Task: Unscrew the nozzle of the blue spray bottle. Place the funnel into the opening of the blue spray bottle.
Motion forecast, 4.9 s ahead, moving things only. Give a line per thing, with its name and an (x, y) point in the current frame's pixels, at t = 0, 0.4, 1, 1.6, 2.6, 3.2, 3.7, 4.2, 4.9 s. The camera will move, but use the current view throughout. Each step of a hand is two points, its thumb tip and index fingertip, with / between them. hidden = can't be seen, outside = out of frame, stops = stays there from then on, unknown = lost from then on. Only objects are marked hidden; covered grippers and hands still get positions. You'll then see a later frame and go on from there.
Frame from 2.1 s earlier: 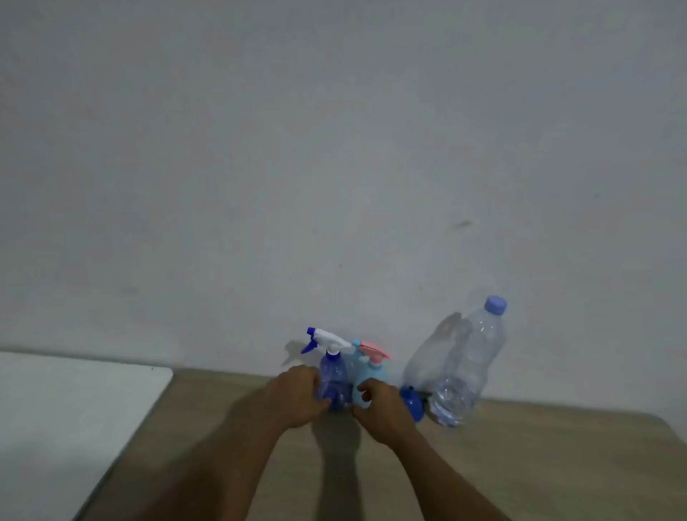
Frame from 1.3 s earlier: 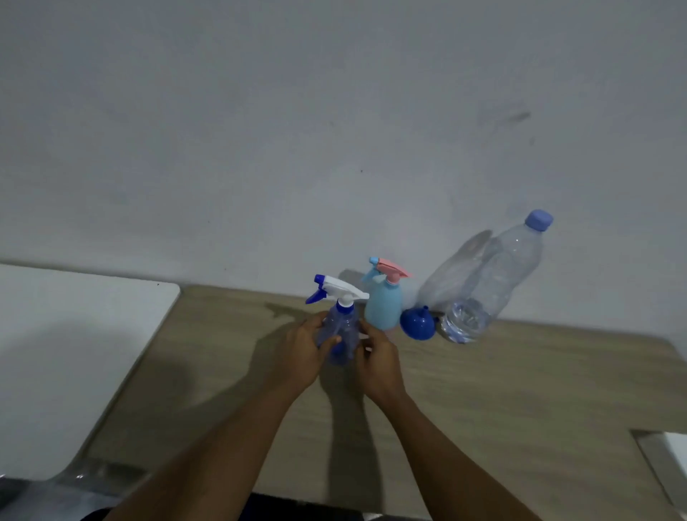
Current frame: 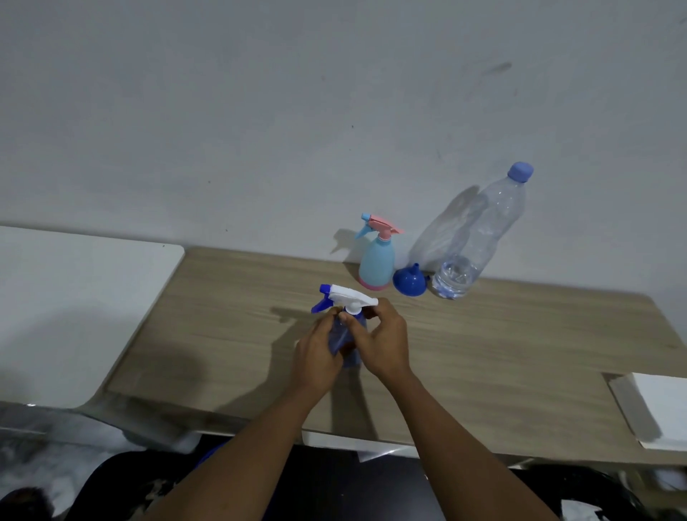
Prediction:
white and blue spray nozzle: (346, 297) (344, 300) (345, 300) (348, 306) (422, 220) (399, 314) (385, 335) stops
left hand: (343, 344)/(342, 314) (342, 344)/(340, 320) (341, 343)/(341, 321) (349, 339)/(342, 311) (346, 347)/(343, 310) (354, 346)/(344, 312) (353, 347)/(342, 309) (362, 340)/(342, 306) (363, 339)/(342, 306)
right hand: (345, 314)/(355, 303) (344, 312)/(357, 307) (342, 316)/(356, 303) (344, 319)/(355, 302) (413, 229)/(405, 221) (401, 325)/(412, 339) (394, 337)/(402, 347) (398, 287)/(411, 281) (390, 300)/(415, 284)

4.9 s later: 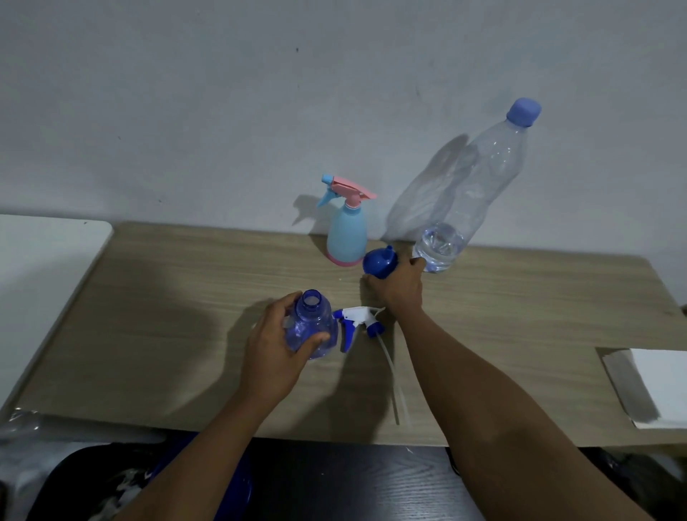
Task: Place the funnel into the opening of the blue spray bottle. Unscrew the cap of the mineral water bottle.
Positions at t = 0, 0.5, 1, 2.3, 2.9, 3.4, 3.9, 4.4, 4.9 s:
blue plastic funnel: (380, 262) (377, 271) (362, 313) (301, 282) (311, 286) stops
clear mineral water bottle: (474, 191) (474, 191) (474, 191) (474, 191) (474, 191) (481, 197) (508, 250) (529, 325) (521, 323)
small blue bottle cap: (524, 112) (524, 112) (524, 112) (524, 112) (524, 112) (523, 111) (549, 165) (592, 245) (615, 246)
left hand: (326, 334)/(301, 295) (327, 333)/(299, 295) (323, 338)/(304, 299) (325, 337)/(307, 313) (407, 379)/(387, 350) (501, 196)/(466, 145) (526, 248)/(491, 198) (567, 339)/(509, 256) (577, 324)/(513, 244)
right hand: (364, 278)/(393, 258) (364, 280)/(386, 259) (356, 312)/(381, 301) (264, 309)/(305, 220) (456, 294)/(471, 274) (534, 159)/(519, 151) (554, 234)/(551, 198) (581, 307)/(568, 275) (572, 242)/(584, 234)

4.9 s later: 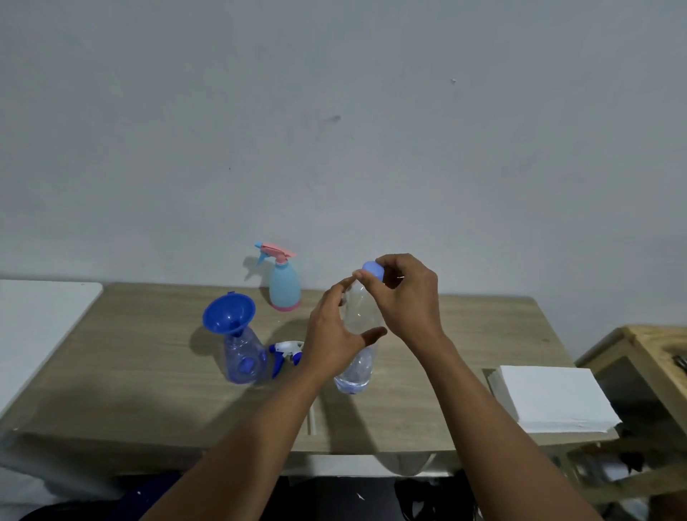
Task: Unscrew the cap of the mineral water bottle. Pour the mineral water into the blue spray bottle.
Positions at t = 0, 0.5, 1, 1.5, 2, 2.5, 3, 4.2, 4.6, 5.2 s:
clear mineral water bottle: (360, 329) (359, 327) (359, 327) (358, 327) (363, 327) (363, 324) (363, 324) (312, 336) (307, 344) (308, 337)
small blue bottle cap: (372, 271) (372, 270) (372, 270) (370, 266) (413, 294) (390, 397) hidden hidden hidden (355, 399)
left hand: (388, 326)/(351, 277) (386, 327)/(351, 279) (387, 327)/(349, 280) (386, 325)/(348, 277) (386, 332)/(350, 278) (383, 332)/(349, 278) (383, 332)/(350, 277) (258, 332)/(224, 303) (244, 333)/(219, 299) (244, 332)/(220, 299)
right hand: (359, 271)/(373, 267) (358, 272)/(368, 254) (358, 269)/(379, 264) (364, 276)/(374, 244) (406, 293)/(414, 284) (386, 404)/(383, 399) (340, 357)/(372, 313) (303, 355)/(314, 310) (299, 367)/(307, 317) (303, 357)/(307, 312)

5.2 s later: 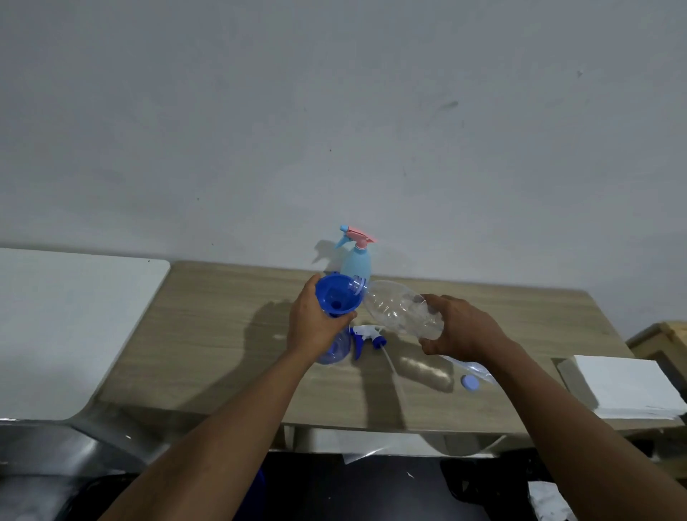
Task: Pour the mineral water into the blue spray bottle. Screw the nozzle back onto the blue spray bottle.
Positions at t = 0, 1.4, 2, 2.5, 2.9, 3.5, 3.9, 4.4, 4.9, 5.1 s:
translucent blue spray bottle: (335, 344) (338, 344) (337, 344) (337, 344) (337, 344) (339, 343) (340, 341) (336, 336) (331, 333) (323, 330)
blue plastic funnel: (338, 294) (342, 296) (342, 296) (343, 295) (341, 296) (341, 296) (339, 296) (344, 287) (369, 292) (373, 352)
clear mineral water bottle: (423, 321) (454, 312) (460, 307) (450, 316) (430, 317) (440, 305) (443, 299) stops
left hand: (359, 315)/(334, 281) (361, 315)/(335, 280) (361, 314)/(335, 279) (361, 315)/(336, 281) (359, 317)/(333, 280) (362, 317)/(331, 278) (354, 326)/(322, 277) (342, 334)/(336, 318) (338, 333)/(329, 310) (329, 333)/(321, 308)
right hand: (419, 341)/(415, 297) (434, 330)/(424, 283) (436, 324)/(423, 276) (433, 337)/(422, 288) (417, 331)/(424, 291) (420, 316)/(449, 293) (375, 329)/(394, 309) (325, 308)/(356, 271) (348, 306)/(381, 274) (356, 371)/(375, 324)

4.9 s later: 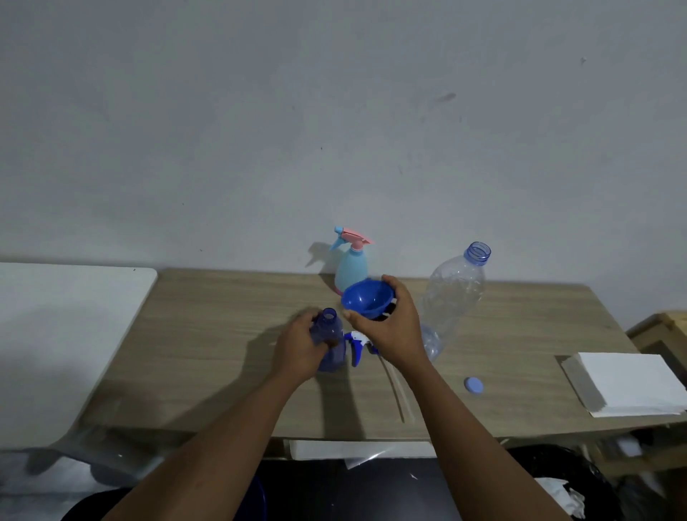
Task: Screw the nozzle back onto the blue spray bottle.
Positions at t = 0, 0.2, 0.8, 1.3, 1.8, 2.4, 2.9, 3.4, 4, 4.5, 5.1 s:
translucent blue spray bottle: (328, 342) (320, 338) (320, 337) (320, 338) (320, 339) (321, 337) (316, 340) stops
white and blue spray nozzle: (359, 341) (359, 341) (359, 341) (361, 332) (351, 283) (313, 230) (303, 298) (315, 288) (326, 294) stops
blue plastic funnel: (367, 299) (373, 360) (354, 385) (359, 389) stops
left hand: (336, 342)/(325, 317) (327, 342)/(317, 316) (328, 338)/(316, 313) (328, 339)/(317, 312) (327, 342)/(316, 313) (330, 335)/(318, 313) (324, 340)/(318, 316) stops
right hand: (345, 315)/(380, 279) (356, 381)/(374, 330) (357, 402)/(360, 358) (376, 344)/(376, 342) (365, 301)/(368, 290) (326, 260)/(338, 246) (319, 317)/(329, 298) (312, 323)/(321, 302) (318, 323)/(331, 309) (318, 321)/(327, 308) (314, 316)/(320, 309)

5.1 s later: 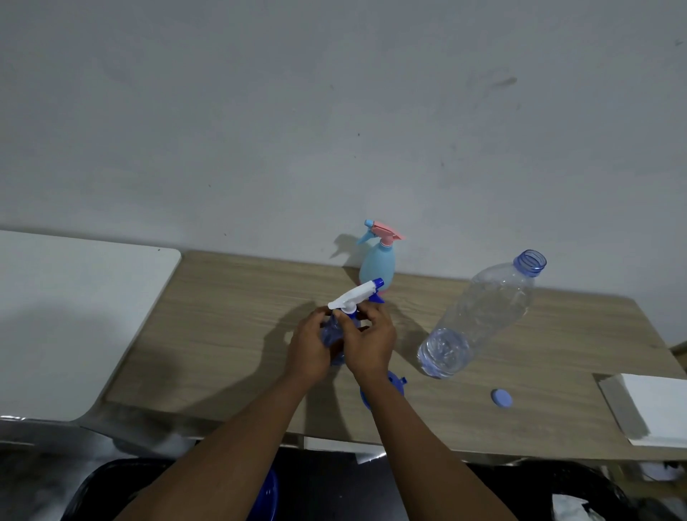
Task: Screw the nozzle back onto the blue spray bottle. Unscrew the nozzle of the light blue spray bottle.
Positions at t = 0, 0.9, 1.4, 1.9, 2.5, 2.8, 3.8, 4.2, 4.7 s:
translucent blue spray bottle: (336, 336) (367, 402) (380, 428) (368, 397) (335, 282) (322, 270) stops
white and blue spray nozzle: (356, 295) (345, 308) (334, 340) (348, 303) (334, 241) (317, 225) stops
light blue spray bottle with pink nozzle: (378, 259) (378, 259) (378, 259) (378, 259) (378, 259) (378, 259) (380, 254) (381, 259) (346, 333)
left hand: (346, 334)/(340, 311) (298, 397)/(259, 340) (299, 399)/(259, 340) (299, 396)/(259, 339) (300, 396)/(260, 338) (300, 394)/(260, 337) (380, 282)/(370, 260) (376, 274)/(366, 254) (348, 345)/(330, 316)
right hand: (339, 314)/(346, 307) (337, 305)/(334, 327) (322, 334)/(335, 368) (342, 312)/(347, 314) (344, 253)/(343, 242) (326, 235)/(325, 226) (400, 270)/(405, 260) (394, 272)/(389, 258) (366, 353)/(356, 326)

